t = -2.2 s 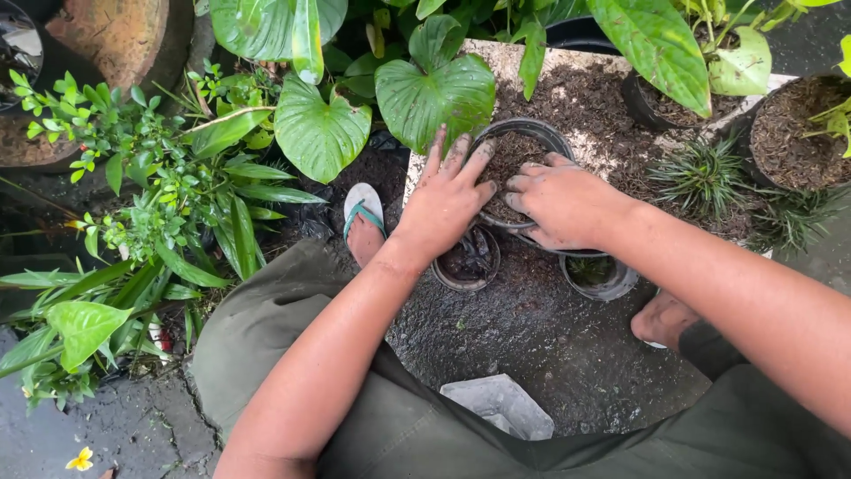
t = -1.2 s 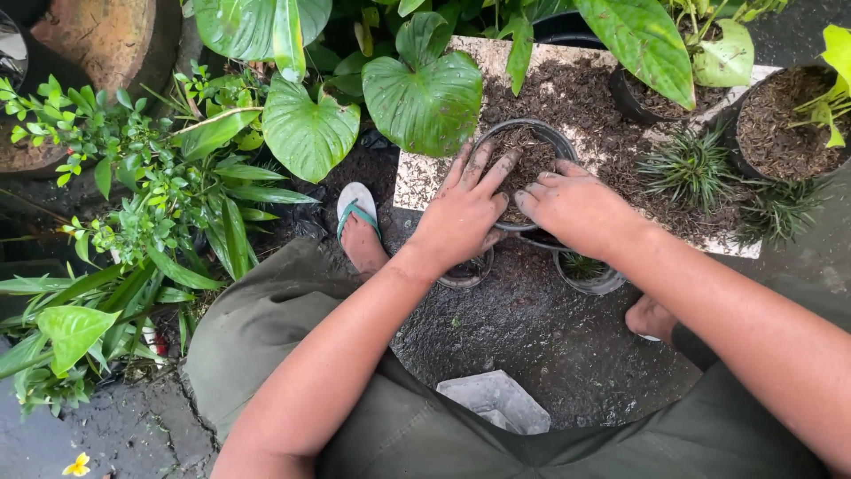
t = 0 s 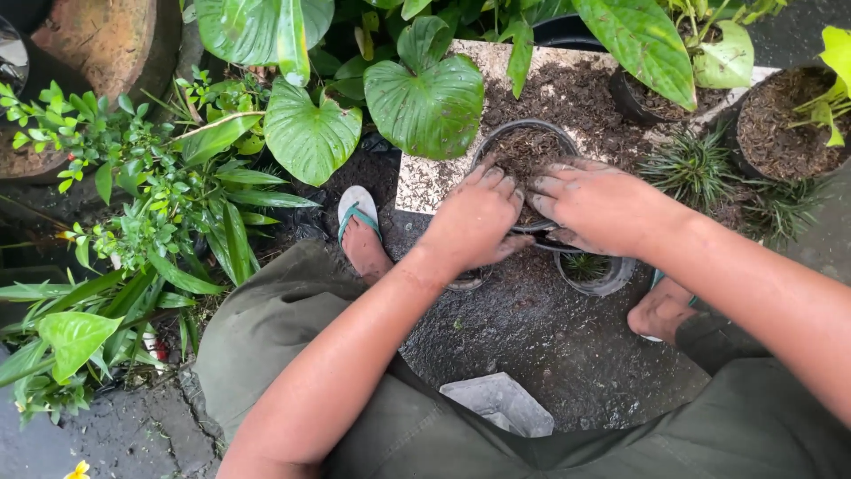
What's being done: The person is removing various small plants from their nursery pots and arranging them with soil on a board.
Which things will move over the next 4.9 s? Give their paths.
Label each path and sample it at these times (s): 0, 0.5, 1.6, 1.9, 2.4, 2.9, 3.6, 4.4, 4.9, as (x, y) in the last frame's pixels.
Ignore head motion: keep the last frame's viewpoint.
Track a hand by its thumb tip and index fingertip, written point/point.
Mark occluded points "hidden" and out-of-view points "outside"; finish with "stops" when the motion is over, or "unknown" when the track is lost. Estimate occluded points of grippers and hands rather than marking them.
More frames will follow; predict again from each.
small mondo grass clump: (585, 266) (579, 268) (654, 242) (624, 171) (509, 146) (505, 129) (507, 140) (512, 142) (500, 123)
spiky round mondo grass clump: (689, 169) (689, 169) (689, 169) (689, 169) (689, 169) (680, 170) (672, 170) (698, 168) (545, 158)
left hand: (527, 237)/(514, 197) (534, 234)/(520, 196) (552, 239)/(568, 192) (544, 204)/(553, 156) (497, 185)/(480, 109) (490, 157)/(484, 111) (486, 161)/(485, 123) (501, 165)/(494, 135) (486, 144)/(477, 120)
right hand: (562, 227)/(541, 198) (590, 286)/(598, 269) (681, 264)/(666, 258) (647, 201)/(642, 181) (535, 153)/(540, 151) (564, 124)/(570, 88) (686, 207)/(700, 142) (719, 191)/(728, 136) (571, 164)/(567, 137)

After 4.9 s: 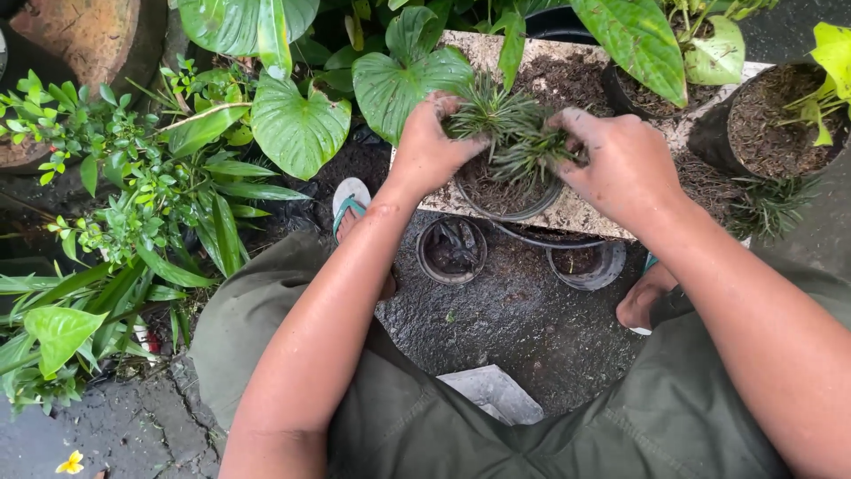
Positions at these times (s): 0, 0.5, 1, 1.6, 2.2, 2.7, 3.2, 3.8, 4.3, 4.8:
small mondo grass clump: (489, 114) (481, 122) (492, 131) (501, 144) (504, 137) (487, 142) stops
spiky round mondo grass clump: (535, 150) (516, 119) (530, 119) stops
dark mondo grass clump with long roots: (767, 205) (767, 205) (767, 205) (767, 205) (760, 198) (776, 193) (747, 179) (564, 154) (570, 149) (577, 151)
left hand: (476, 136)/(467, 112) (483, 155)/(473, 138) (482, 153)/(474, 141) (477, 178)/(485, 146) (474, 160)/(473, 84) (455, 193)/(432, 94) (471, 213)/(484, 186) (508, 233)/(509, 207) (505, 210)/(504, 206) (537, 223)/(560, 202)
right hand: (561, 156)/(557, 129) (545, 146)/(538, 86) (469, 231)/(496, 192) (585, 195)/(599, 178) (728, 202)/(777, 190) (768, 205)/(807, 212) (713, 191)/(757, 168) (559, 177)/(577, 140) (576, 170)/(578, 133) (578, 168)/(583, 126)

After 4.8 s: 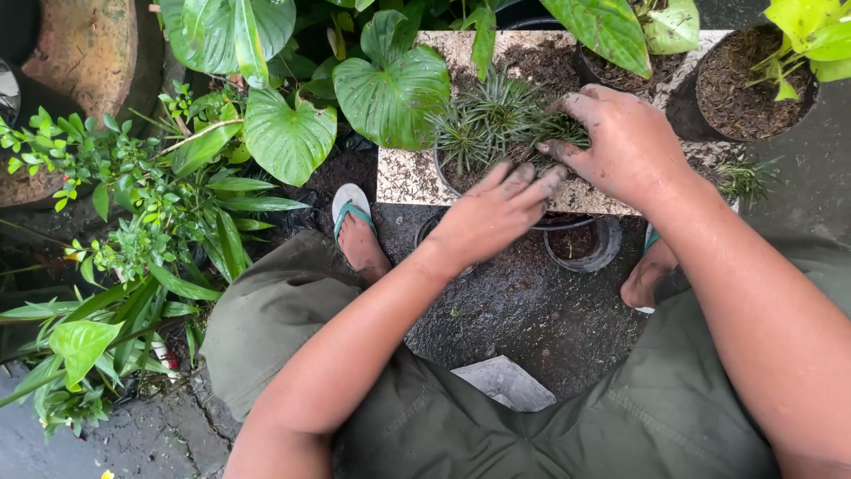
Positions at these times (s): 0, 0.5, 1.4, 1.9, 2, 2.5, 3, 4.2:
dark mondo grass clump with long roots: (556, 133) (561, 127) (564, 128) (564, 128) (564, 128) (564, 128) (564, 128) (526, 124)
left hand: (524, 208)/(545, 185) (510, 214)/(522, 192) (519, 242)/(518, 226) (465, 184)/(476, 175) (469, 180)/(481, 162) (487, 208)/(493, 195) (497, 219)/(491, 190) (513, 213)/(501, 190)
right hand: (558, 149)/(559, 108) (556, 155)/(565, 83) (506, 215)/(508, 215) (534, 199)/(535, 180) (517, 224)/(511, 191) (498, 225)/(507, 180) (557, 170)/(554, 158) (554, 159)/(530, 128)

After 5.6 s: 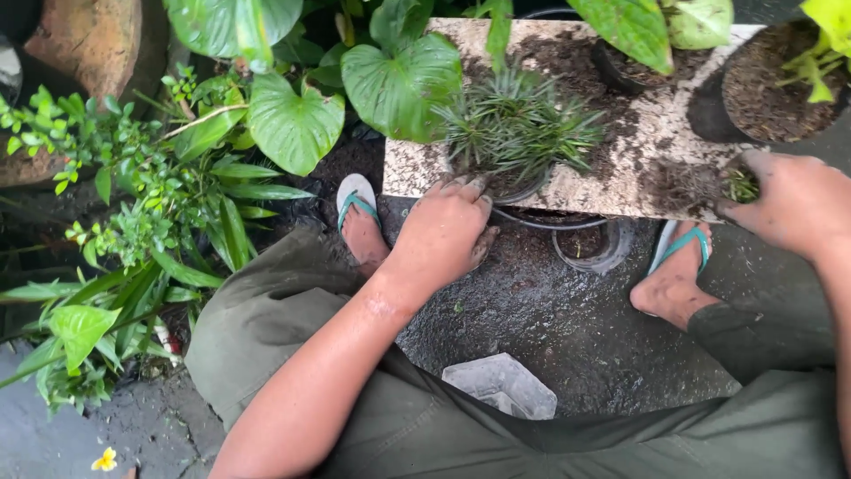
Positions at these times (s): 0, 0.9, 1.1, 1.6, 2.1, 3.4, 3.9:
tiny mondo grass tuft: (739, 185) (498, 166) (498, 179) (487, 185) (493, 182) (494, 175) (493, 165)
left hand: (488, 233)/(480, 204) (452, 222)/(458, 199) (495, 243)/(487, 210) (481, 238)/(474, 214) (449, 207)/(446, 185) (453, 180)/(469, 177) (455, 182)/(469, 141)
right hand: (731, 210)/(748, 180) (542, 164)/(510, 145) (529, 171)/(497, 158) (506, 184)/(482, 166) (566, 197)/(563, 162) (495, 241)/(511, 207) (588, 177)/(647, 129)

